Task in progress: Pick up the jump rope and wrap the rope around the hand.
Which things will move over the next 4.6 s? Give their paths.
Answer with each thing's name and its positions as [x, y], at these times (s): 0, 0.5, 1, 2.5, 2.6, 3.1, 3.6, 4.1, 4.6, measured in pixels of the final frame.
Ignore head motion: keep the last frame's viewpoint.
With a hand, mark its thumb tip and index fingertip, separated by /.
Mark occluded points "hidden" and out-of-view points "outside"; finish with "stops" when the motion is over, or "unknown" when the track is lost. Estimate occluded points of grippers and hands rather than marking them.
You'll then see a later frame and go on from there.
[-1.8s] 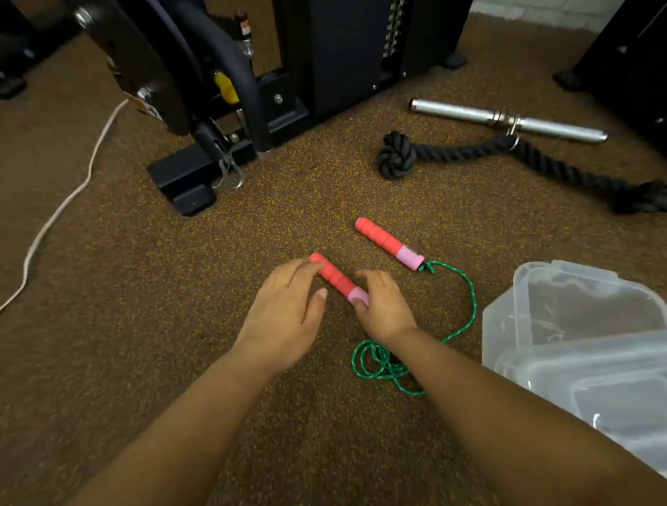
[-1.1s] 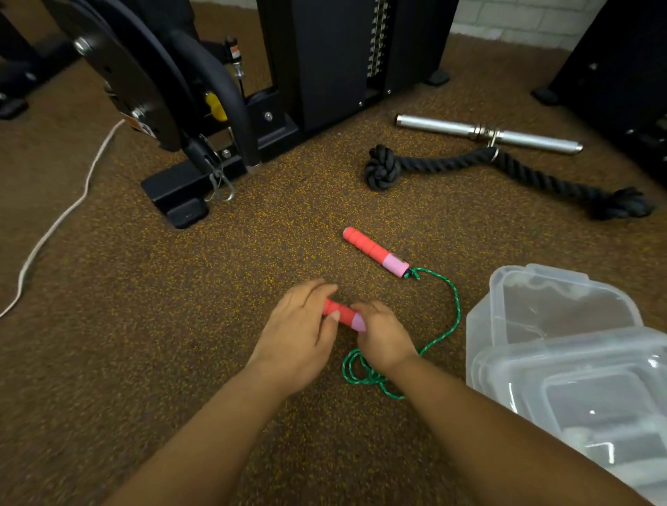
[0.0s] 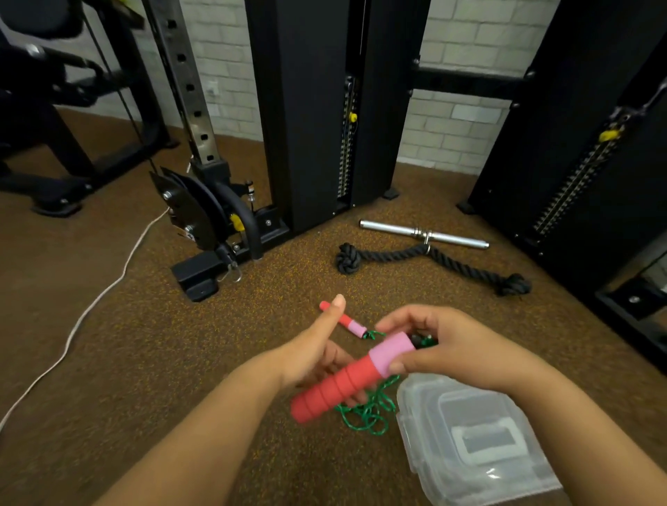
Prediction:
green jump rope with red and pink handles: [373, 365] [362, 338] [395, 347] [367, 392] [365, 395] [359, 400] [347, 392] [333, 375] [356, 384]
left hand: [346, 298]/[372, 391] [394, 367]/[373, 359] [432, 390]/[410, 378] [387, 305]/[437, 330] [392, 308]/[441, 336] [403, 316]/[446, 356] [390, 303]/[430, 343] [330, 277]/[389, 314] [381, 304]/[413, 399]
right hand: [388, 373]/[374, 331] [415, 312]/[409, 296] [398, 322]/[385, 330] [355, 416]/[361, 408] [351, 424]/[358, 411] [401, 360]/[381, 335] [410, 340]/[401, 350] [359, 390]/[379, 410] [402, 312]/[400, 339]

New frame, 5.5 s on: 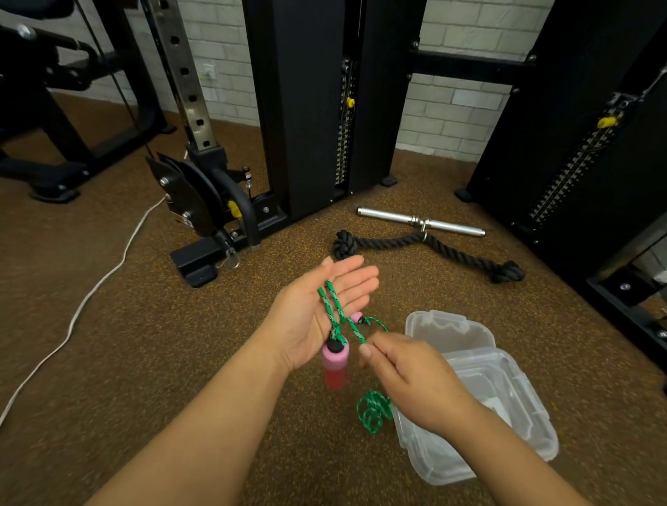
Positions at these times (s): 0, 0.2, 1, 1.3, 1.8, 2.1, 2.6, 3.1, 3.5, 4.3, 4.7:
green jump rope with red and pink handles: [336, 334] [338, 330] [332, 360] [334, 356] [336, 321] [357, 344] [350, 369] [355, 342] [378, 329] [334, 301] [327, 295]
left hand: [331, 259]/[367, 262] [317, 252]/[377, 280] [340, 262]/[327, 302] [332, 253]/[321, 295] [312, 247]/[366, 278] [361, 269]/[383, 373] [353, 252]/[365, 328] [375, 274]/[376, 305] [392, 279]/[418, 287] [332, 256]/[353, 243] [320, 249]/[333, 232]
right hand: [361, 347]/[363, 362] [363, 354]/[360, 369] [390, 318]/[376, 334] [396, 313]/[379, 324] [351, 348]/[368, 370] [391, 298]/[391, 321] [381, 335]/[367, 341] [385, 316]/[379, 324] [390, 313]/[387, 328] [382, 325]/[371, 332] [363, 340]/[356, 351]

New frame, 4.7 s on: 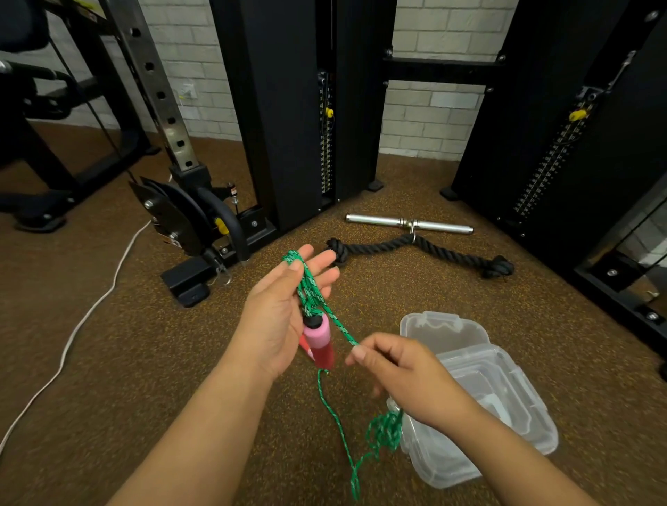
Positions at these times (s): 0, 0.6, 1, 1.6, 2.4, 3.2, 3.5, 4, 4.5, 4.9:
green jump rope with red and pink handles: [313, 308] [336, 326] [343, 366] [321, 330] [322, 335] [294, 335] [298, 335] [284, 329] [323, 353] [321, 330]
left hand: [302, 263]/[315, 244] [339, 284]/[359, 277] [378, 339]/[394, 348] [323, 271]/[351, 269] [328, 282]/[360, 319] [302, 263]/[307, 289] [309, 266]/[314, 291] [285, 261]/[293, 282] [351, 285]/[351, 312] [323, 271]/[351, 278]
right hand: [352, 349]/[346, 361] [370, 329]/[362, 316] [400, 300]/[389, 282] [362, 329]/[356, 351] [361, 309]/[353, 331] [377, 331]/[357, 333] [373, 336]/[374, 329] [376, 350]/[379, 353] [361, 324]/[341, 301] [350, 343]/[353, 355]

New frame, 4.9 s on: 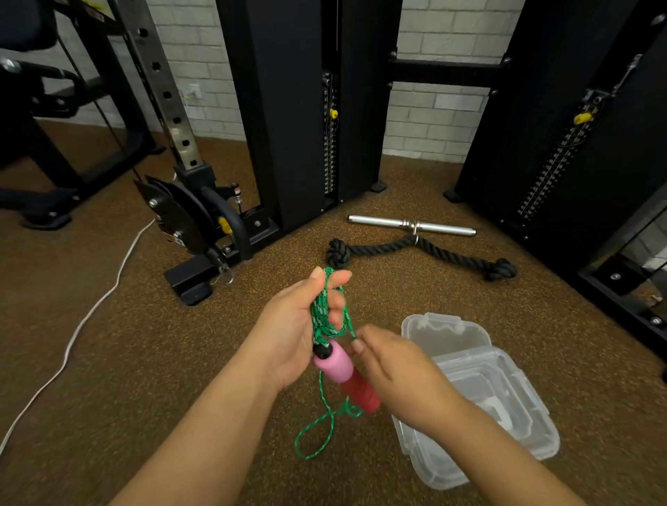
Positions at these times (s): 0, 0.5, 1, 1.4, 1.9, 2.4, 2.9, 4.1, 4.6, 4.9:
green jump rope with red and pink handles: [323, 330] [344, 338] [330, 357] [320, 315] [337, 344] [313, 350] [300, 335] [318, 336] [332, 318] [337, 339]
left hand: [326, 271]/[354, 278] [356, 285]/[371, 339] [367, 297]/[373, 327] [316, 263]/[343, 263] [344, 284]/[374, 335] [344, 295]/[364, 320] [318, 271]/[340, 295] [332, 282]/[361, 291] [335, 283]/[362, 315] [361, 298]/[367, 341]
right hand: [351, 343]/[355, 355] [358, 319]/[356, 341] [386, 302]/[369, 304] [355, 338]/[347, 348] [358, 312]/[357, 338] [385, 298]/[382, 332] [386, 309]/[368, 336] [353, 338]/[343, 351] [329, 339]/[333, 361] [366, 299]/[366, 324]

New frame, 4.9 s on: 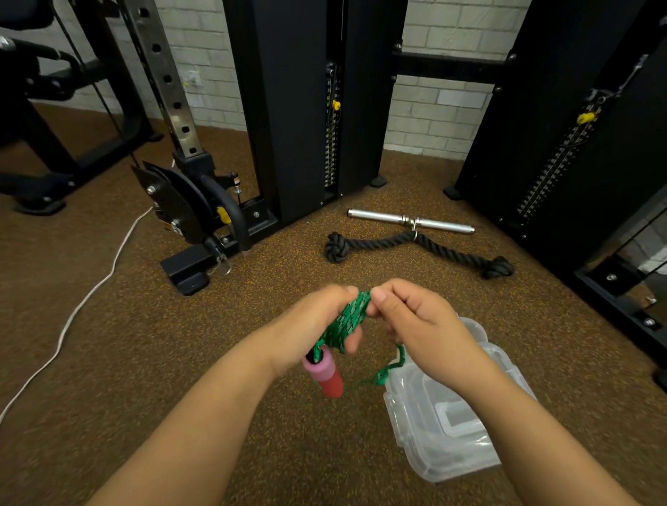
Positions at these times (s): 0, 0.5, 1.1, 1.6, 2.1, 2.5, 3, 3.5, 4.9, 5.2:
green jump rope with red and pink handles: [338, 330] [315, 329] [297, 317] [320, 334] [320, 317] [323, 301] [340, 333] [353, 331] [345, 341] [348, 313]
left hand: [363, 289]/[368, 332] [336, 261]/[354, 297] [302, 250]/[318, 281] [339, 266]/[341, 304] [311, 250]/[347, 268] [309, 255]/[347, 263] [371, 296]/[368, 337] [356, 286]/[370, 321] [368, 309]/[381, 340] [348, 279]/[373, 319]
right hand: [368, 290]/[367, 315] [397, 293]/[373, 302] [368, 343]/[371, 336] [370, 314]/[361, 320] [370, 318]/[370, 333] [323, 345]/[347, 362] [408, 266]/[396, 286] [419, 274]/[398, 284] [395, 279]/[387, 305] [390, 288]/[370, 297]

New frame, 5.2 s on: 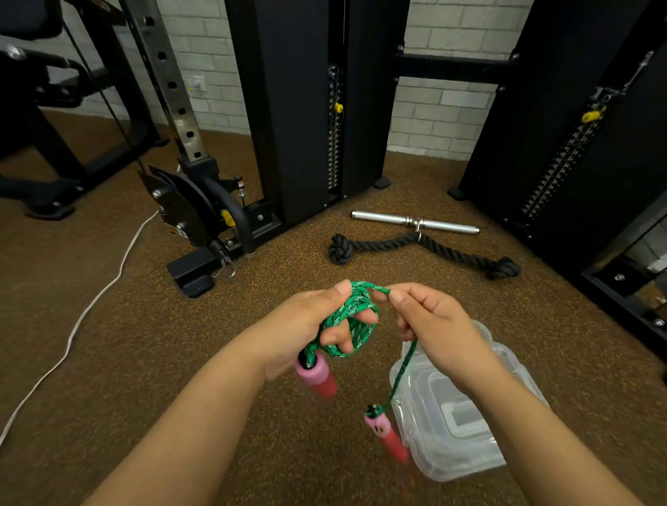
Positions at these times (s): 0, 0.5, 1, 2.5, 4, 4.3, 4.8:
green jump rope with red and pink handles: [349, 315] [317, 294] [346, 310] [364, 330] [398, 314] [399, 314] [366, 307]
left hand: [348, 281]/[375, 320] [300, 252]/[332, 249] [342, 283]/[353, 312] [364, 312]/[367, 299] [410, 323]/[418, 309] [418, 320]/[414, 297] [371, 283]/[381, 279]
right hand: [392, 289]/[372, 299] [360, 328]/[351, 350] [356, 314]/[344, 329] [377, 306]/[364, 281] [404, 300]/[394, 264] [406, 299]/[391, 260] [367, 379]/[363, 332]

